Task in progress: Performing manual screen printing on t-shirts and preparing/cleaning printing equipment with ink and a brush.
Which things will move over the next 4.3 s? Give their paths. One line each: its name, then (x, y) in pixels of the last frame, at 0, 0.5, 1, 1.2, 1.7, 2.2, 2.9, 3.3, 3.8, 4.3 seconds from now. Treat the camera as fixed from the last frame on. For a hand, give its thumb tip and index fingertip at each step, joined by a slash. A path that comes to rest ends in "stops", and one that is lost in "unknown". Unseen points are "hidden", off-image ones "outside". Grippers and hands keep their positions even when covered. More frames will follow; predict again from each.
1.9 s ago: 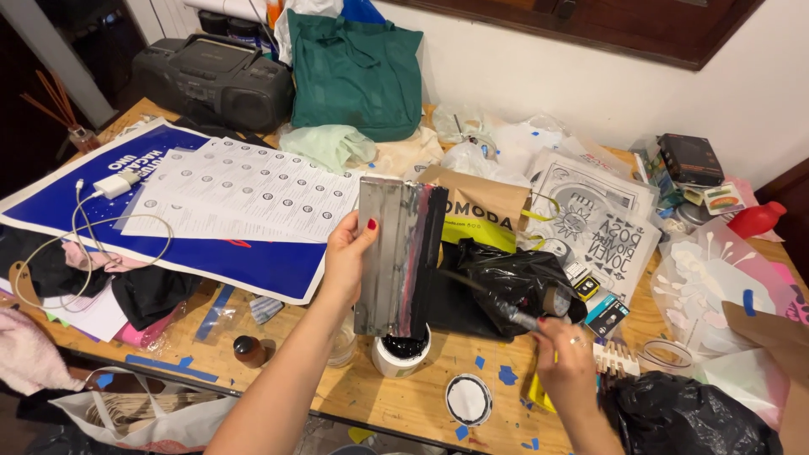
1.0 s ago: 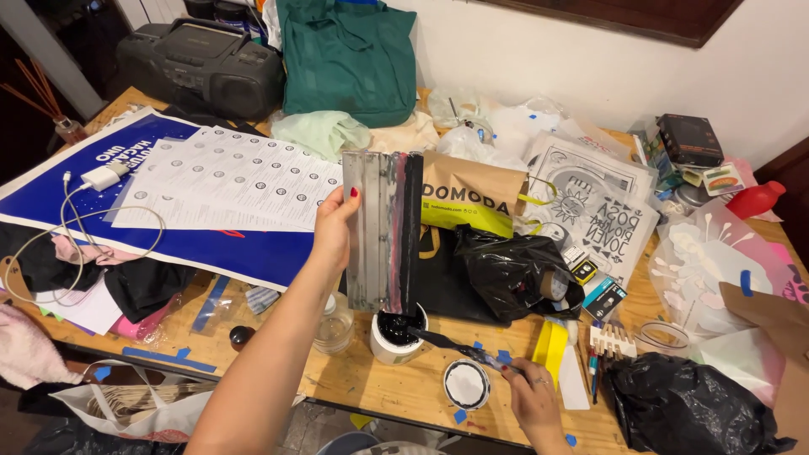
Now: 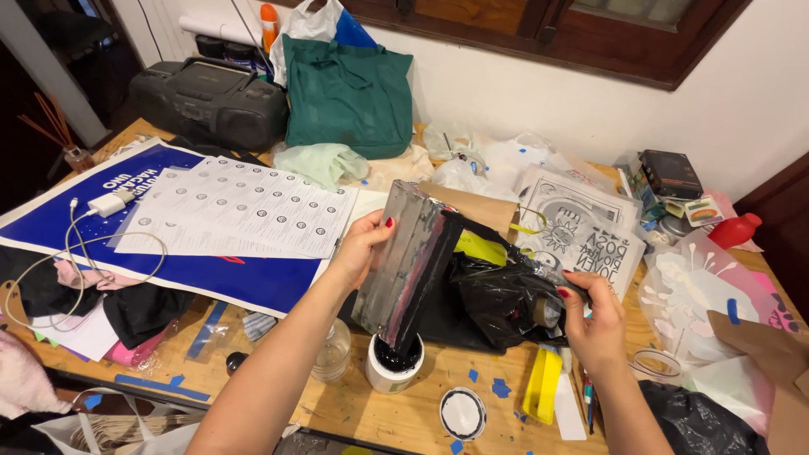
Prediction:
metal squeegee with black blade: (406, 265) (401, 253) (393, 256) (390, 257) (401, 266) (401, 259) (396, 258) (391, 322) (402, 331) (391, 353)
ink-stained palette knife: (528, 264) (464, 349) (448, 369) (472, 378) (518, 267) (482, 335) (467, 383) (535, 388) (508, 363) (511, 451)
left hand: (393, 218)/(402, 213) (388, 208)/(390, 215) (381, 211)/(381, 206) (378, 214)/(374, 205) (396, 220)/(396, 210) (395, 219)/(397, 207) (387, 235)/(384, 223) (386, 337)/(385, 312) (393, 352)/(391, 322) (372, 382)/(379, 374)
right hand: (563, 285)/(567, 279) (497, 365)/(496, 354) (486, 392)/(484, 389) (510, 404)/(512, 396) (549, 292)/(551, 284) (516, 350)/(514, 343) (509, 410)/(510, 403) (572, 433)/(575, 421) (531, 409)/(542, 402) outside/(565, 450)

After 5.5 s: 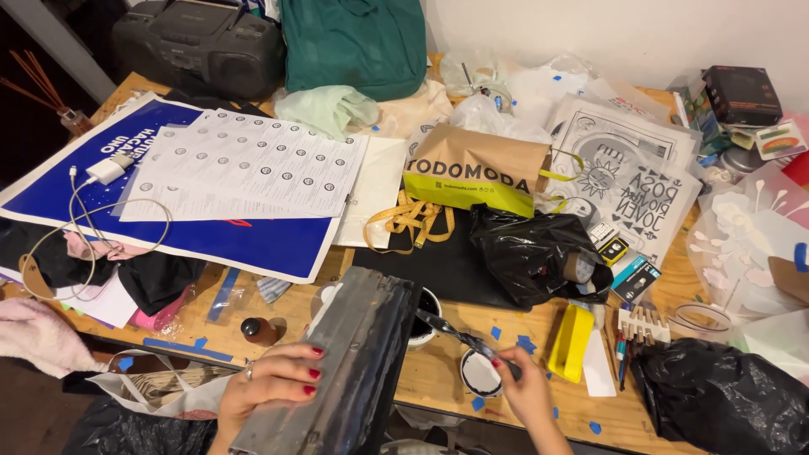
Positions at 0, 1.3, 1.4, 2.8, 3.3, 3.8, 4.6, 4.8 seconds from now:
metal squeegee with black blade: (346, 369) (361, 353) (360, 359) (346, 370) (355, 375) (330, 382) (289, 316) (292, 316)
ink-stained palette knife: (470, 340) (493, 380) (491, 361) (501, 352) (486, 336) (471, 345) (451, 319) (446, 320)
left hand: (311, 402)/(312, 393) (340, 377)/(347, 373) (338, 386)/(344, 380) (315, 398)/(324, 394) (324, 410)/(331, 403) (270, 408)/(287, 399) (259, 338)/(255, 359) (261, 345)/(254, 341)
right hand: (497, 365)/(495, 360) (538, 397)/(542, 393) (535, 384)/(538, 377) (546, 376)/(548, 375) (524, 362)/(531, 358) (506, 363)/(506, 366) (481, 360)/(465, 367) (477, 361)/(461, 368)

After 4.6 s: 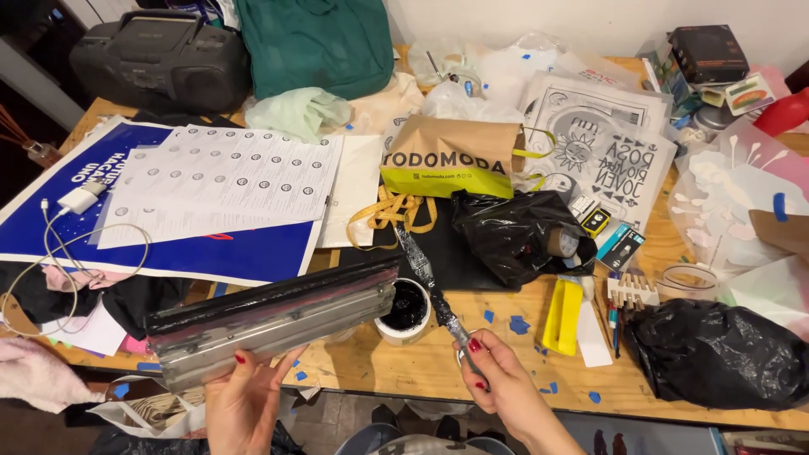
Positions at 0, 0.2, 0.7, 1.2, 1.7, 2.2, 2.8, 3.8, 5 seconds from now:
metal squeegee with black blade: (276, 322) (279, 321) (300, 298) (355, 272) (357, 279) (353, 276) (331, 239) (321, 229) (356, 264)
ink-stained palette knife: (440, 307) (435, 308) (494, 299) (506, 196) (502, 209) (490, 235) (469, 321) (475, 328) (542, 238)
left hand: (247, 347)/(244, 368) (250, 354)/(242, 351) (267, 316)/(259, 327) (321, 220)/(319, 200) (325, 231)/(319, 202) (321, 227)/(314, 200) (299, 188)/(296, 170) (283, 185)/(280, 174) (337, 235)/(329, 204)
right hand: (473, 344)/(458, 352) (469, 345)/(454, 354) (520, 325)/(512, 314) (577, 239)/(574, 224) (563, 245)/(559, 231) (545, 262)/(543, 254) (520, 342)/(521, 335) (519, 355)/(516, 350) (606, 269)/(595, 254)

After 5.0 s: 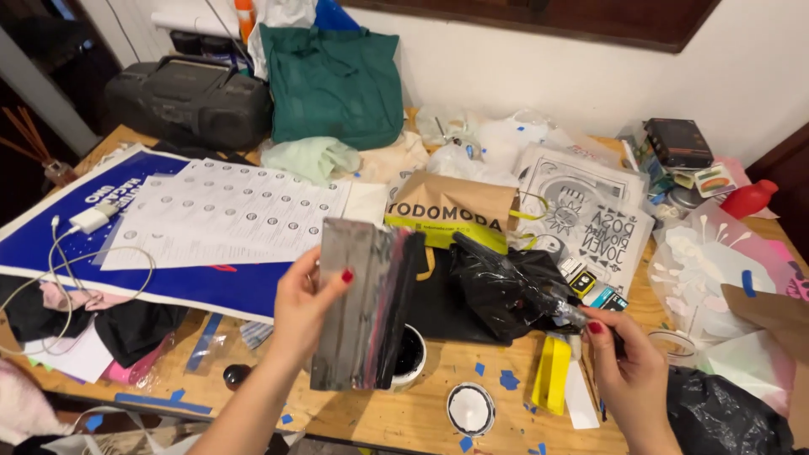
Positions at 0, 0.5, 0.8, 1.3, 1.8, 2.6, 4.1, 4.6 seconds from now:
metal squeegee with black blade: (364, 305) (379, 324) (377, 323) (381, 329) (361, 293) (309, 294) (359, 306) (372, 288)
ink-stained palette knife: (537, 293) (534, 287) (550, 300) (537, 294) (474, 362) (514, 352) (370, 381) (575, 326)
left hand: (350, 275)/(344, 246) (369, 295)/(374, 259) (365, 285)/(366, 254) (370, 289)/(371, 258) (345, 238)/(348, 224) (318, 245)/(344, 249) (331, 254)/(363, 257) (350, 232)/(337, 240)
right hand: (595, 327)/(585, 313) (591, 307)/(584, 291) (618, 318)/(607, 310) (595, 316)/(592, 307) (519, 373)/(507, 362) (546, 381)/(536, 367) (425, 409)/(419, 385) (621, 348)/(619, 330)

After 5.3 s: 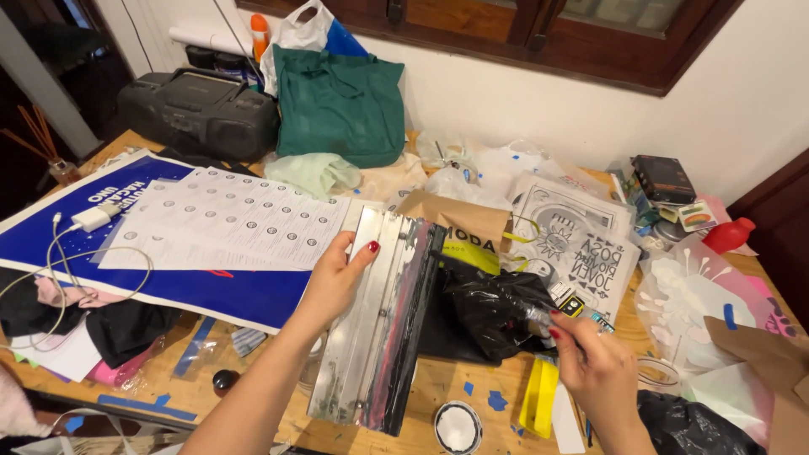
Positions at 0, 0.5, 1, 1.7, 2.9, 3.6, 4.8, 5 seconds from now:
metal squeegee with black blade: (377, 318) (363, 294) (362, 295) (376, 322) (252, 333) (233, 360) (242, 355) (225, 348)
ink-stained palette knife: (516, 305) (472, 406) (468, 436) (493, 346) (479, 406) (458, 446) (452, 389) (465, 395)
left hand: (371, 244)/(372, 249) (352, 222)/(354, 223) (348, 225)/(352, 229) (382, 244)/(382, 252) (195, 290)/(170, 294) (165, 334)/(147, 338) (177, 325)/(164, 319) (161, 316)/(170, 311)
right hand: (558, 330)/(555, 318) (524, 437)/(523, 419) outside/(522, 445) (550, 376)/(547, 377) (513, 438)/(516, 433) outside/(471, 453) (493, 415)/(486, 407) (515, 424)/(503, 416)

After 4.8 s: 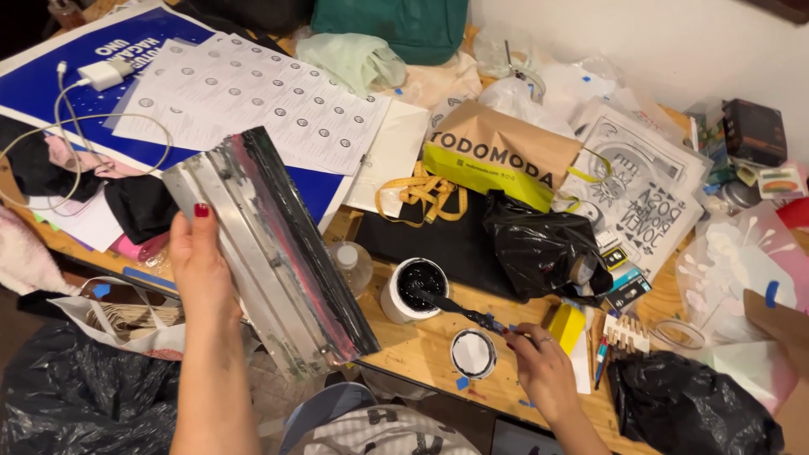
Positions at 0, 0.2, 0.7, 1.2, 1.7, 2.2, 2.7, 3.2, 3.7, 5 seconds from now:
metal squeegee with black blade: (271, 252) (254, 242) (240, 252) (233, 265) (232, 279) stops
ink-stained palette knife: (475, 316) (487, 324) (450, 296) (454, 298) (449, 276) (450, 282) (453, 279) (448, 267) (453, 290) (462, 293)
left hand: (202, 210)/(187, 200) (185, 197)/(194, 192) (162, 220)/(143, 225) (156, 234)/(133, 240) (151, 239)/(127, 245) (136, 244)/(131, 228) (141, 241)/(127, 227) (142, 241)/(138, 223) (140, 244)/(140, 225) (148, 240)/(126, 243)
right hand: (513, 347)/(507, 338) (534, 359)/(523, 349) (481, 324)/(471, 323) (485, 331)/(478, 325) (472, 292)/(466, 288) (479, 295)/(472, 291) (479, 297)/(475, 293) (480, 289)/(474, 286) (471, 307)/(469, 298) (493, 317)/(485, 311)

